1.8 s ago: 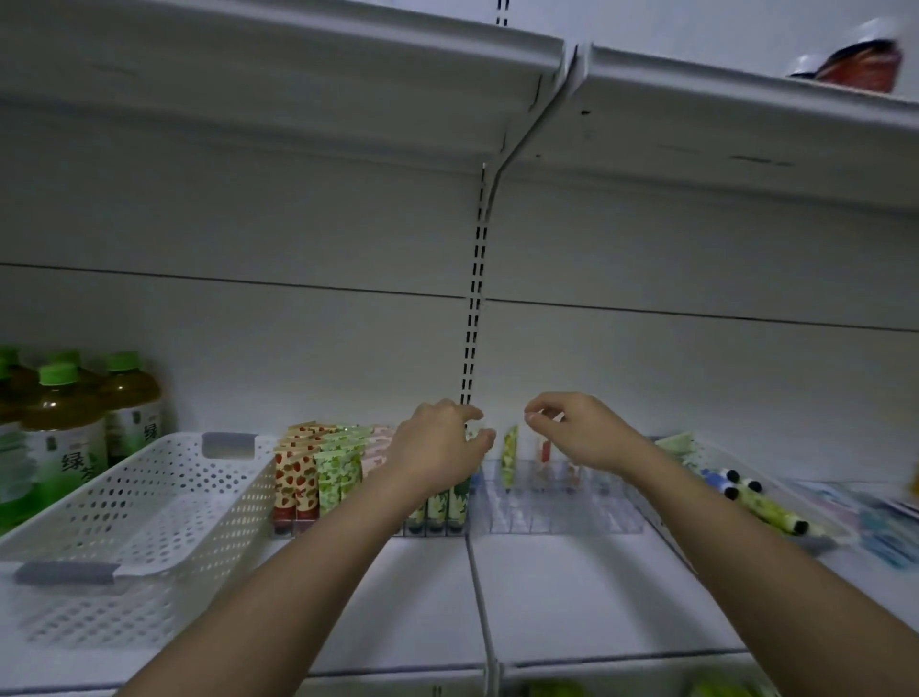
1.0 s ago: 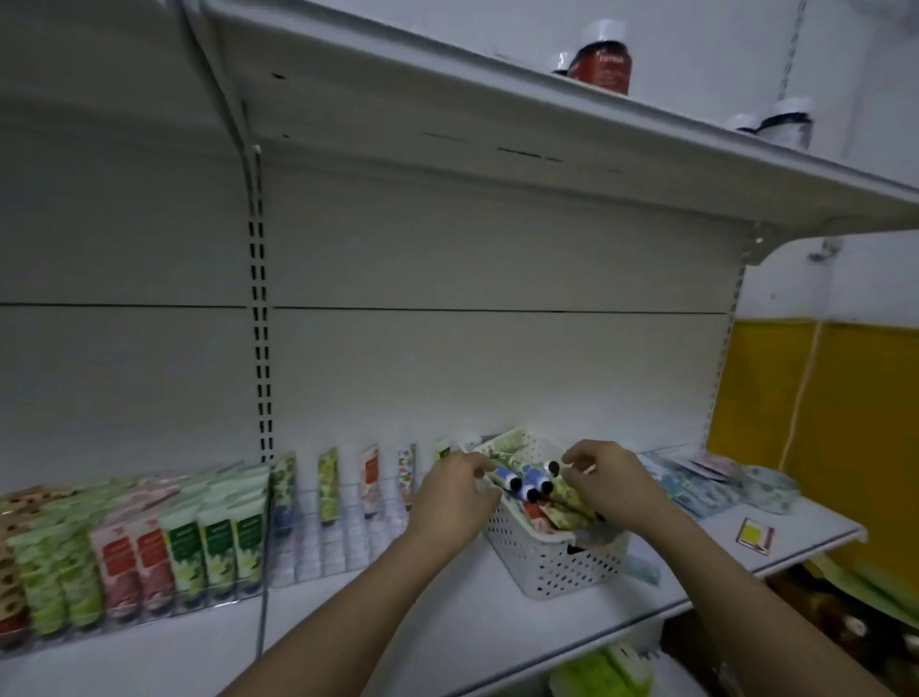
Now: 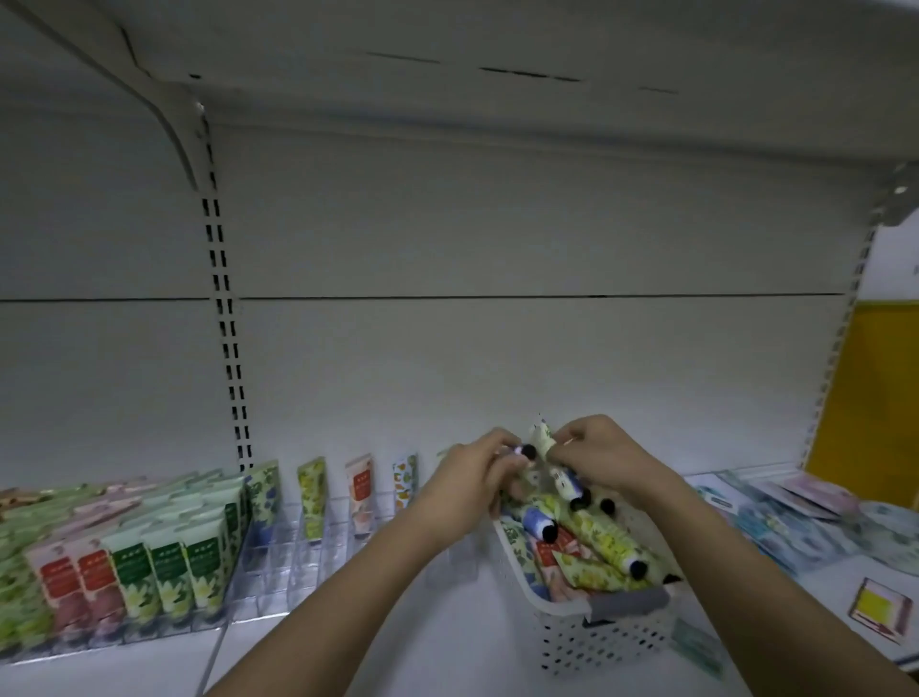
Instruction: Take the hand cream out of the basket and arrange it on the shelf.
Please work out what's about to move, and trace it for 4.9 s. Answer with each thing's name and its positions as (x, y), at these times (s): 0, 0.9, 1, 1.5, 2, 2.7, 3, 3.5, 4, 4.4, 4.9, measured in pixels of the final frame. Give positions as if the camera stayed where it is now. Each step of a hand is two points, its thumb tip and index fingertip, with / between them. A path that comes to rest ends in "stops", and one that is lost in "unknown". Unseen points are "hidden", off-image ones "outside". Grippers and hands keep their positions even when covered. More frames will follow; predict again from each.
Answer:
blue floral hand cream tube: (514, 453) (302, 423) (266, 427) (216, 443) (220, 462) (232, 492) (238, 495) (246, 501) (253, 518) stops
blue floral hand cream tube: (557, 466) (411, 421) (374, 434) (312, 452) (302, 442) (290, 472) (291, 490) (285, 505) stops
left hand: (519, 454)/(525, 455) (316, 409)/(323, 416) (273, 396)/(292, 416) (206, 425)/(213, 424) (202, 422)/(201, 428) (229, 452)/(229, 445) (233, 455)/(235, 447) (245, 456)/(244, 448) (248, 476)/(252, 469) (251, 476)/(259, 464) (445, 454)/(448, 433)
right hand: (554, 456)/(568, 470) (392, 394)/(406, 388) (368, 389)/(372, 401) (322, 403)/(325, 418) (310, 408)/(306, 411) (280, 434)/(278, 436) (277, 456)/(276, 452) (271, 467)/(266, 468) outside/(230, 652) outside/(226, 649) (471, 469)/(456, 462)

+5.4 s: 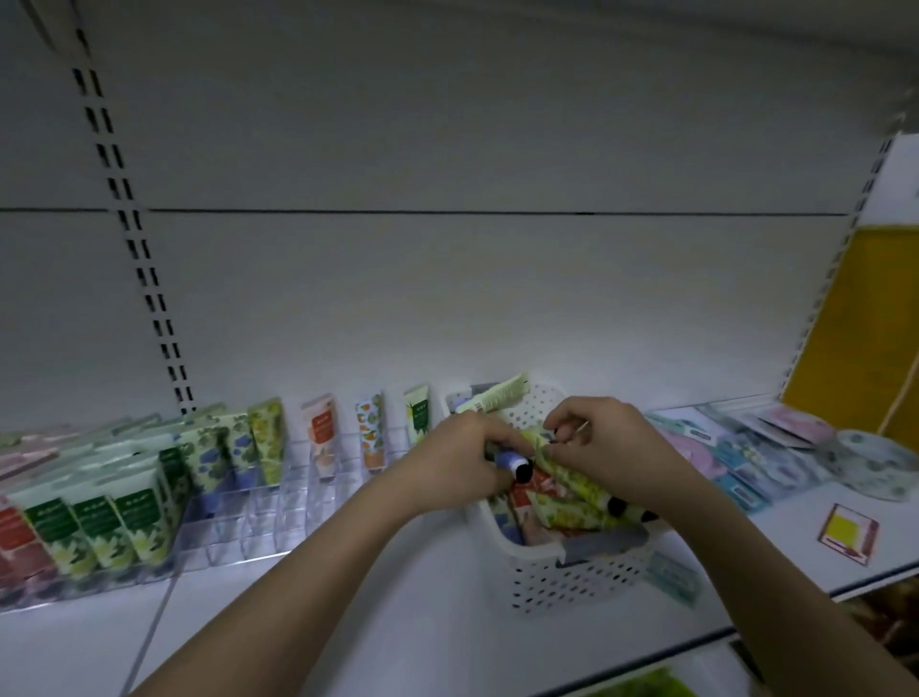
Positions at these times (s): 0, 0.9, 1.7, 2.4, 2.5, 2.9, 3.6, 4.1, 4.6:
blue floral hand cream tube: (505, 458) (502, 382) (380, 400) (389, 403) (395, 404) (388, 405) (275, 347) (127, 408) (139, 441)
blue floral hand cream tube: hidden hidden hidden (498, 414) (498, 414) (491, 416) (406, 325) (266, 395) (234, 426)
yellow-green hand cream tube: (577, 481) (567, 404) (546, 443) (573, 475) stops
left hand: (510, 469)/(534, 451) (496, 358)/(512, 342) (382, 346)/(403, 340) (393, 382)/(406, 342) (399, 384)/(410, 343) (393, 388)/(400, 348) (288, 327)/(302, 289) (138, 391)/(118, 373) (150, 397)/(149, 393)
right hand: (548, 446)/(545, 432) (557, 364)/(536, 351) (519, 400)/(518, 392) (503, 377)/(521, 383) (500, 388)/(516, 384) (486, 426)/(498, 412) (416, 304)/(408, 315) (281, 350)/(273, 375) (238, 384)/(231, 393)

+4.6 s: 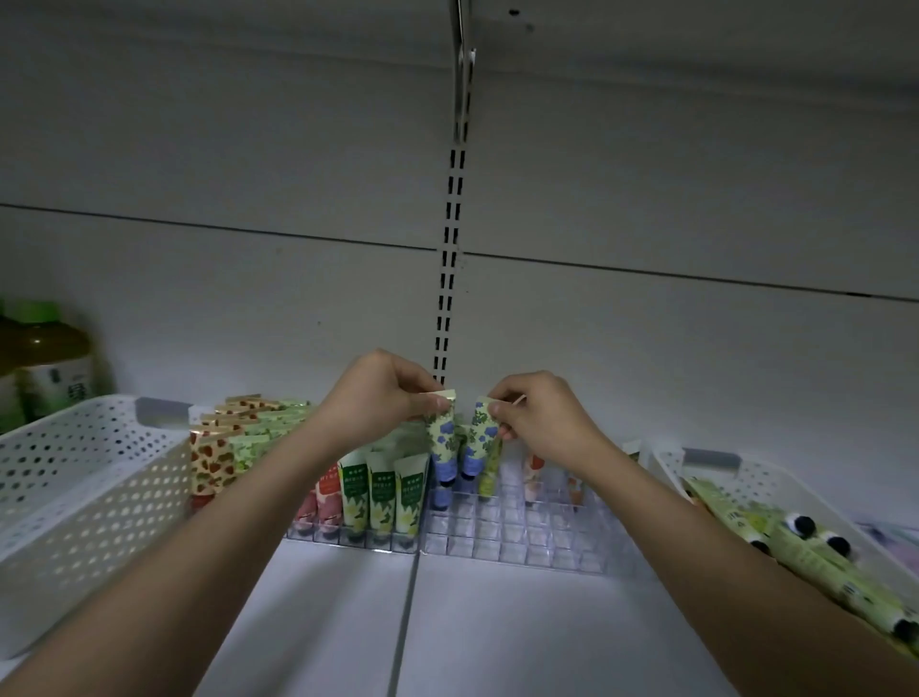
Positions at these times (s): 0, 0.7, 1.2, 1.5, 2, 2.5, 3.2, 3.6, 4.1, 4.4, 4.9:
blue floral hand cream tube: (444, 437) (443, 465) (445, 468) (444, 479) (454, 479) stops
blue floral hand cream tube: (480, 438) (467, 466) stops
blue floral hand cream tube: (747, 572) (747, 572) (747, 572) (747, 572) (747, 572) (747, 572) (758, 592) (763, 512) (699, 460) (686, 456) (666, 442)
left hand: (450, 403)/(449, 399) (452, 427)/(449, 421) (456, 428)/(453, 419) (456, 445)/(454, 436) (536, 397)/(526, 382) (704, 448)/(695, 425) (739, 546)/(711, 529) (756, 482)/(759, 464) (681, 420)/(673, 402) (669, 417)/(659, 398) (644, 400)/(646, 376)
right hand: (494, 403)/(487, 410) (471, 438)/(467, 443) (504, 405)/(496, 415) (503, 411)/(500, 418) (558, 405)/(553, 397) (748, 419)/(729, 415) (808, 499)/(791, 505) (782, 488)/(764, 493) (699, 515)/(706, 518) (723, 511)/(735, 509) (718, 438)/(733, 418)

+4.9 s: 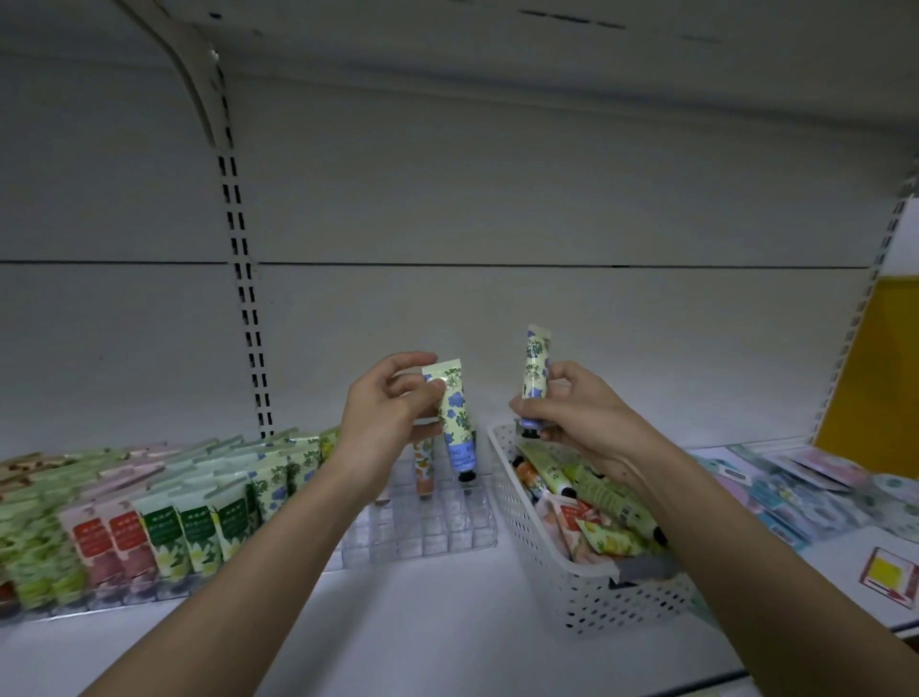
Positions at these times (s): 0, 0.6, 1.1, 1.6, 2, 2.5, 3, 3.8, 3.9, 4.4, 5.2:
blue floral hand cream tube: (454, 420) (414, 421) (361, 429) (253, 480) (237, 498) (254, 512) (268, 520) stops
blue floral hand cream tube: (534, 379) (504, 388) (444, 406) (318, 443) (307, 480) (302, 498) stops
blue floral hand cream tube: hidden hidden hidden hidden hidden hidden hidden hidden hidden (593, 461) (539, 392)
left hand: (440, 384)/(441, 362) (398, 386)/(404, 372) (349, 385)/(351, 379) (221, 444)/(215, 430) (215, 463)/(198, 457) (241, 479)/(238, 467) (245, 491)/(254, 467) (494, 422)/(505, 404) (520, 429)/(529, 412) (558, 435)/(570, 424) (525, 367)/(507, 363)
right hand: (511, 406)/(527, 386) (498, 344)/(493, 350) (443, 366)/(436, 378) (321, 408)/(315, 408) (315, 447)/(323, 439) (306, 471)/(309, 456) (336, 447)/(326, 444) (546, 376)/(536, 383) (587, 389)/(579, 396) (593, 455)/(594, 450) (598, 417)/(597, 430)

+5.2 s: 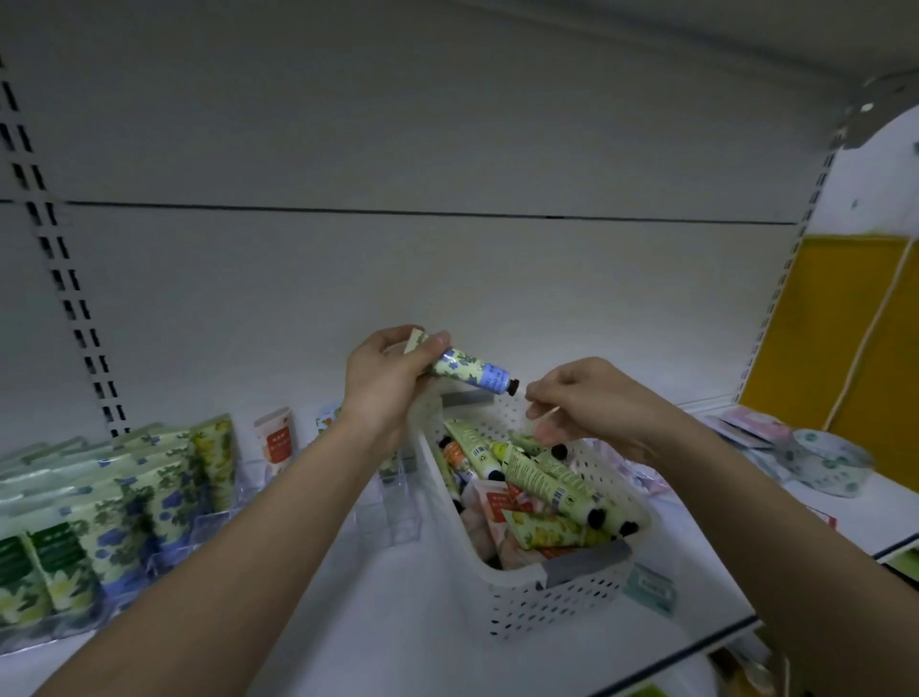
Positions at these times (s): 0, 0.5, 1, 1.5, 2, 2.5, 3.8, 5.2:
blue floral hand cream tube: (462, 365) (431, 364) (334, 336) (143, 385) (118, 459) (138, 517) (161, 569) (155, 540)
yellow-green hand cream tube: (550, 489) (527, 449) (423, 424) (258, 454) (223, 465) (151, 592) (231, 439) (244, 458)
left hand: (444, 336)/(425, 332) (403, 322)/(399, 318) (285, 296)/(280, 296) (95, 331)/(70, 324) (66, 405)/(68, 394) (101, 469)/(101, 456) (132, 512)/(143, 484) outside/(302, 624)
right hand: (529, 390)/(528, 405) (514, 417)/(517, 419) (370, 365)/(369, 375) (261, 389)/(247, 405) (215, 386)/(225, 406) (247, 428)/(215, 458) (249, 396)/(248, 404) (241, 420)/(235, 420)

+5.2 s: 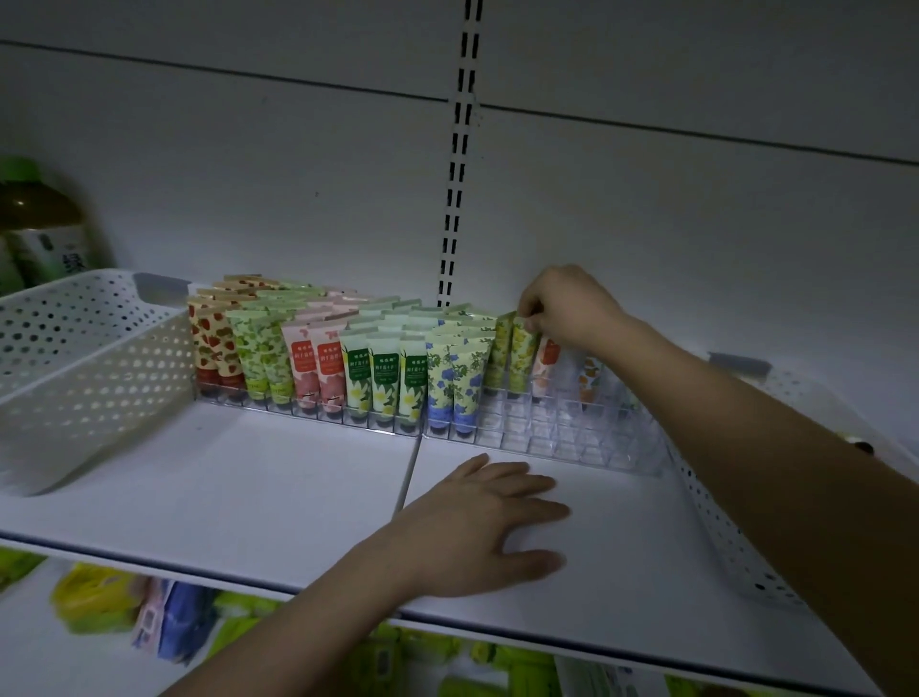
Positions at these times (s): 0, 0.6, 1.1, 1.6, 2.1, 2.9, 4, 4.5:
yellow-green hand cream tube: hidden (844, 520) (844, 520) (877, 466) (886, 421) (832, 330) (571, 314) (560, 325)
yellow-green hand cream tube: hidden hidden hidden (772, 416) (786, 433) (774, 297) (510, 305) (505, 340)
left hand: (558, 556)/(571, 497) (637, 391)/(658, 382) (772, 420)/(795, 413) (758, 409)/(785, 386) (788, 440)/(814, 431) (805, 290)/(814, 280) (506, 265)/(515, 265) (517, 299)/(516, 298)
right hand: (530, 320)/(524, 319) (651, 267)/(641, 274) (860, 488)/(827, 468) (887, 436)/(870, 413) (904, 381)/(916, 367) (859, 280)/(853, 286) (598, 272)/(586, 277) (584, 288)/(577, 294)

